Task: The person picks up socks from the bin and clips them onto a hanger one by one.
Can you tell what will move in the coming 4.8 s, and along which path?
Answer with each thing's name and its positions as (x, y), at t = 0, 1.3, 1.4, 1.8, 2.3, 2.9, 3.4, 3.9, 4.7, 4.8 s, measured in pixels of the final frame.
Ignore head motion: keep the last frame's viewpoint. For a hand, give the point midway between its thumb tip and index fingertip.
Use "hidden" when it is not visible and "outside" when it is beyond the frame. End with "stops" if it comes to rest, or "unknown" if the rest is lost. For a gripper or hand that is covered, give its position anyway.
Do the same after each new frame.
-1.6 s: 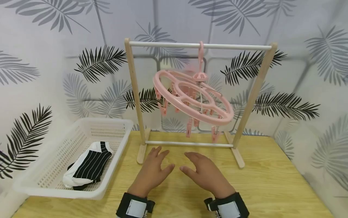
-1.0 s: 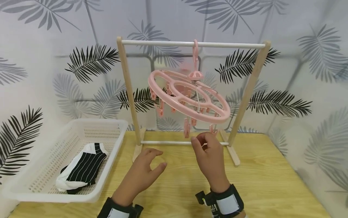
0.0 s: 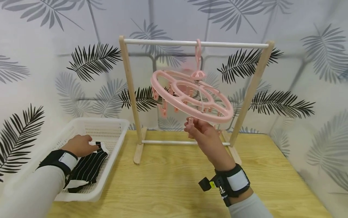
black striped sock with white trim: (88, 167) (94, 166) (94, 166) (95, 166) (97, 165) (120, 149) (147, 140) (158, 149) (182, 157) (184, 156)
left hand: (102, 142) (104, 140) (103, 141) (103, 143) (104, 145) (123, 127) (141, 123) (154, 132) (172, 143) (173, 143)

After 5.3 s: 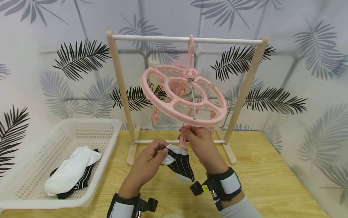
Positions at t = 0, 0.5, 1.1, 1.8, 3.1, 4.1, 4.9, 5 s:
pink round clip hanger: (184, 92) (185, 92) (185, 92) (188, 92) (188, 92) (194, 94) stops
black striped sock with white trim: (179, 162) (182, 163) (182, 159) (189, 160) (193, 161) (182, 156) (170, 152) (170, 152)
left hand: (170, 145) (173, 143) (168, 141) (156, 106) (182, 118) (178, 117) (170, 121) (169, 121)
right hand: (181, 128) (181, 130) (181, 131) (187, 131) (187, 132) (180, 134) (195, 138) (206, 135)

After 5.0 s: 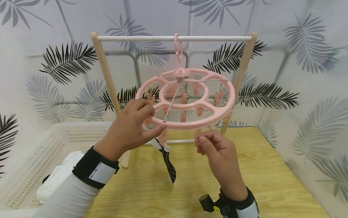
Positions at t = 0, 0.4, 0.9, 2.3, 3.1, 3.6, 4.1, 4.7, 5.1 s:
white sock: (61, 174) (61, 174) (61, 174) (61, 174) (61, 174) (61, 174) (85, 169) (87, 170) (85, 166)
left hand: (160, 123) (157, 121) (156, 119) (153, 118) (110, 109) unknown
right hand: (197, 135) (199, 124) (191, 131) (184, 139) (184, 140) (183, 140) (187, 138) stops

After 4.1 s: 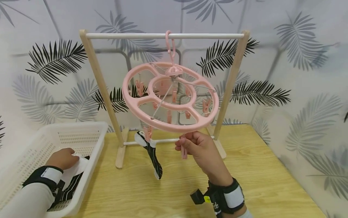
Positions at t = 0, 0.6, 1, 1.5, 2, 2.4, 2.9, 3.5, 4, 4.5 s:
white sock: (73, 171) (75, 172) (72, 168) (72, 165) (84, 150) (104, 145) (136, 168) (170, 179) (178, 178) (177, 177)
left hand: (84, 152) (89, 156) (87, 150) (90, 143) (98, 129) (112, 131) (141, 148) (173, 159) (180, 159) (179, 156)

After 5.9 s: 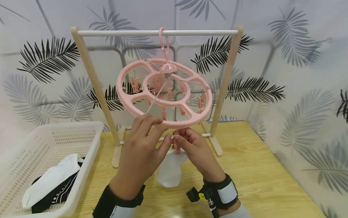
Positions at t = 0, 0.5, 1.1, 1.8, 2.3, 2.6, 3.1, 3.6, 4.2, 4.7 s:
pink round clip hanger: (165, 91) (170, 89) (173, 90) (173, 91) (172, 92) (172, 92) (172, 93) (173, 93) (169, 94) (167, 93)
white sock: (171, 168) (170, 168) (168, 166) (164, 159) stops
left hand: (171, 130) (168, 123) (166, 126) (161, 125) (157, 122) (156, 121) (154, 119) (152, 120) (150, 123) (148, 122)
right hand: (175, 134) (173, 134) (168, 134) (169, 135) (176, 132) (192, 127) (211, 117) (199, 123) (186, 132) (186, 132)

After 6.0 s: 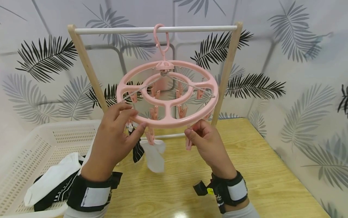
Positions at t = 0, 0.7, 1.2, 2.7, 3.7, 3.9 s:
white sock: (53, 178) (53, 178) (53, 178) (66, 161) (125, 145) (139, 161)
left hand: (144, 119) (95, 109) (86, 138) (86, 135) (122, 124) (138, 138)

